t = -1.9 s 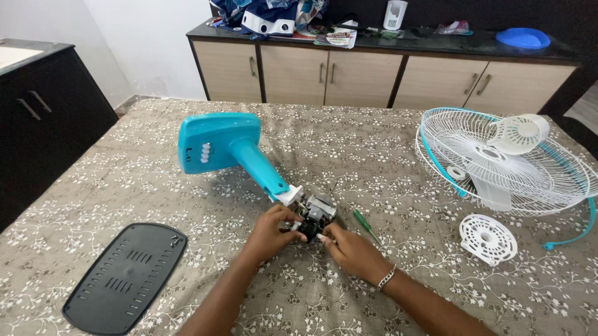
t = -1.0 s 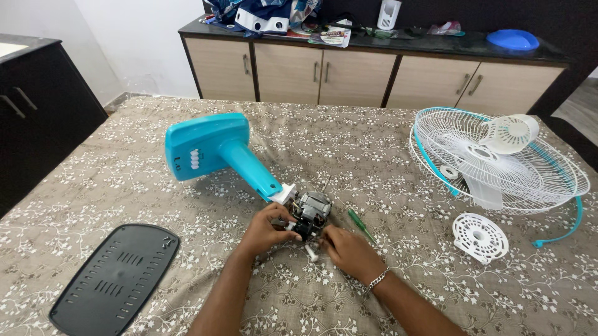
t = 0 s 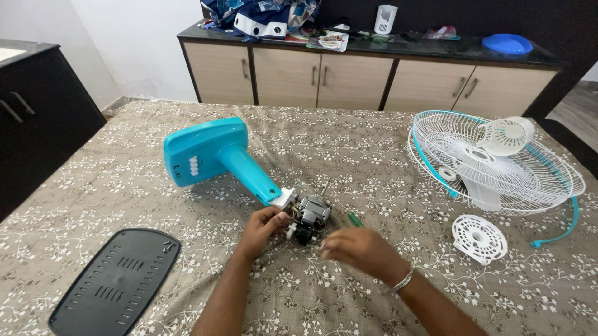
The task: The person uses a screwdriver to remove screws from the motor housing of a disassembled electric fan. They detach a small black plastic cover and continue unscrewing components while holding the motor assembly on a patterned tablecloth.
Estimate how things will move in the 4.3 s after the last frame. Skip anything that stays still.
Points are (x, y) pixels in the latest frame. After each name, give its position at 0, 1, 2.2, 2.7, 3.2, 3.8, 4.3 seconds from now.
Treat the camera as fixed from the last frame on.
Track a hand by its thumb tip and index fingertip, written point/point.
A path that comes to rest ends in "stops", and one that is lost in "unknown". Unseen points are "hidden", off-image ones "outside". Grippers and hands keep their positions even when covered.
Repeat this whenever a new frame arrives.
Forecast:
green screwdriver: (356, 220) (356, 220) (356, 220) (351, 220) (326, 235) (321, 240) (322, 239)
left hand: (283, 213)/(289, 219) (281, 212)/(285, 217) (252, 200)/(245, 205) (289, 224)/(285, 228) (292, 231)/(289, 228) (287, 232)/(285, 228) (242, 186)/(244, 193)
right hand: (323, 256)/(324, 251) (441, 210)/(444, 208) (359, 224)/(364, 217) (349, 225)/(350, 222) (313, 242)/(313, 242) (312, 242)/(314, 247) (314, 242)/(313, 248)

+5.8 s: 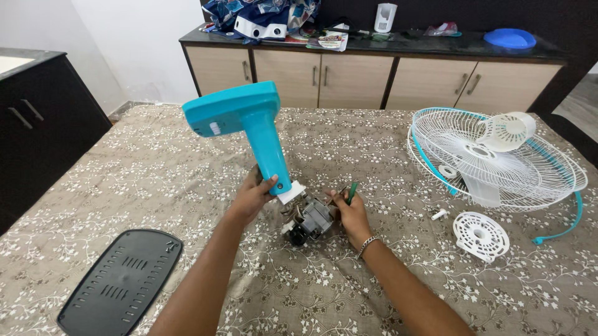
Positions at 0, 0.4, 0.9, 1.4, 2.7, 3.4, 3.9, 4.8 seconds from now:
teal fan stand with attached motor: (265, 147) (260, 157) (253, 161) (254, 163) (263, 156) stops
green screwdriver: (351, 194) (349, 196) (367, 200) (340, 207) (314, 249) (312, 251) (311, 248) (311, 240)
left hand: (275, 177)/(269, 162) (268, 179)/(263, 169) (257, 185)/(256, 196) (276, 195)/(270, 200) (284, 211)/(276, 212) (286, 211)/(282, 207) (285, 211)/(282, 209) (285, 212)/(281, 212)
right hand: (335, 192)/(338, 199) (333, 197)/(342, 203) (368, 192)/(359, 197) (342, 214)/(340, 207) (315, 237)/(306, 247) (310, 239)/(295, 248) (310, 237)/(293, 244) (312, 233)/(306, 247)

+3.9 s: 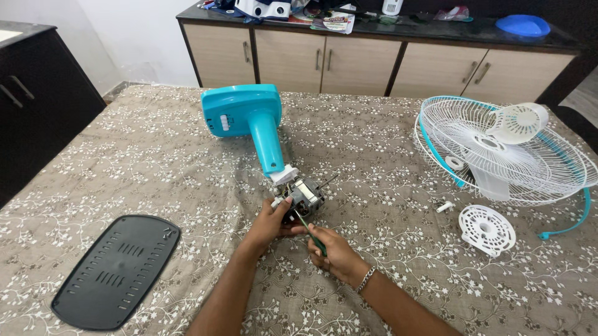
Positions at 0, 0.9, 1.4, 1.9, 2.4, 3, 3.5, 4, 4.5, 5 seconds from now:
green screwdriver: (313, 237) (313, 229) (311, 223) (305, 243) (310, 217) (311, 232) (306, 221) (312, 234) stops
left hand: (287, 199)/(284, 197) (287, 200)/(282, 200) (285, 199)/(280, 203) (287, 198)/(280, 202) (285, 198)/(279, 199) (286, 199)/(282, 200) (275, 194)/(281, 206) (278, 199)/(268, 188) (294, 223)/(296, 213) (295, 218)/(296, 211)
right hand: (312, 226)/(294, 233) (314, 221)/(308, 236) (309, 224)/(308, 226) (300, 230)/(297, 236) (312, 217)/(303, 225) (306, 223)/(297, 225) (308, 219)/(299, 225) (300, 221)/(301, 223) (301, 224)/(314, 221) (302, 216)/(310, 218)

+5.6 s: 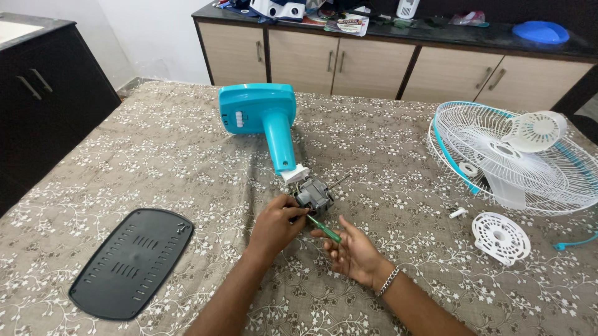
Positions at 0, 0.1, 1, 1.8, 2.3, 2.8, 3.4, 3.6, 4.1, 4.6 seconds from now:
teal fan stand with attached motor: (278, 140) (279, 140) (278, 140) (276, 138) (264, 136) (267, 134) (276, 142) stops
green screwdriver: (325, 230) (326, 230) (322, 231) (347, 182) (342, 166) (345, 175) (322, 235) stops
left hand: (303, 216)/(305, 210) (303, 217)/(305, 210) (304, 220)/(299, 207) (289, 156)/(284, 162) (280, 155)/(277, 158) (320, 209)/(300, 180) (298, 224)/(298, 197) (298, 222)/(298, 196) (304, 221)/(300, 195) (304, 217)/(299, 195)
right hand: (344, 218)/(316, 235) (342, 217)/(315, 233) (326, 231)/(318, 232) (333, 181)/(341, 187) (326, 166)/(338, 171) (348, 178)/(339, 173) (320, 227)/(312, 229) (320, 230)/(310, 228) (324, 224)/(310, 221) (322, 223)/(306, 224)

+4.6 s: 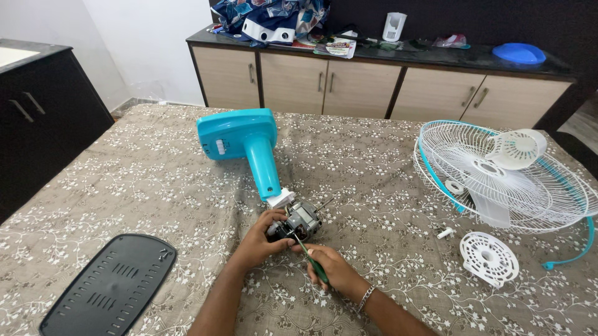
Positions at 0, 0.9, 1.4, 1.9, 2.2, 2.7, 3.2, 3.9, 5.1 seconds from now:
green screwdriver: (313, 261) (311, 259) (314, 259) (308, 246) (308, 250) (311, 258) (311, 258) (310, 256) (306, 250)
left hand: (292, 243)/(288, 220) (291, 243)/(287, 219) (290, 241)/(287, 219) (293, 243)/(292, 229) (291, 246)/(291, 228) (294, 248)/(297, 235) (294, 243)/(294, 235) (295, 245)/(296, 233) (289, 237)/(288, 226)
right hand: (311, 249)/(295, 250) (307, 253)/(296, 249) (312, 246)/(296, 252) (307, 250)/(306, 248) (310, 249)/(306, 248) (303, 251)/(315, 250) (309, 248)/(297, 262) (310, 248)/(299, 256) (308, 248)/(296, 252)

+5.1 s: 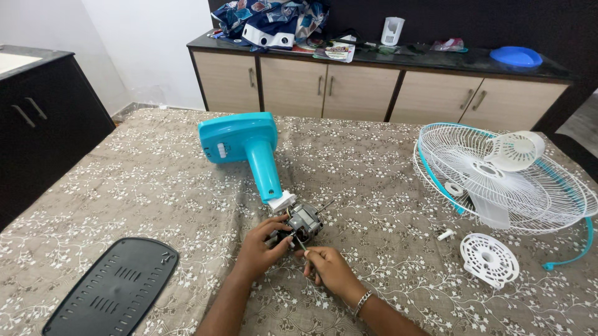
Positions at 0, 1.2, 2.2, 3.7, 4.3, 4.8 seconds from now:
green screwdriver: (306, 253) (303, 245) (303, 245) (309, 247) (305, 278) (303, 272)
right hand: (308, 251)/(297, 256) (306, 251)/(300, 250) (309, 249)/(299, 249) (307, 240)/(304, 243) (309, 268)/(295, 274) (305, 266)/(292, 272)

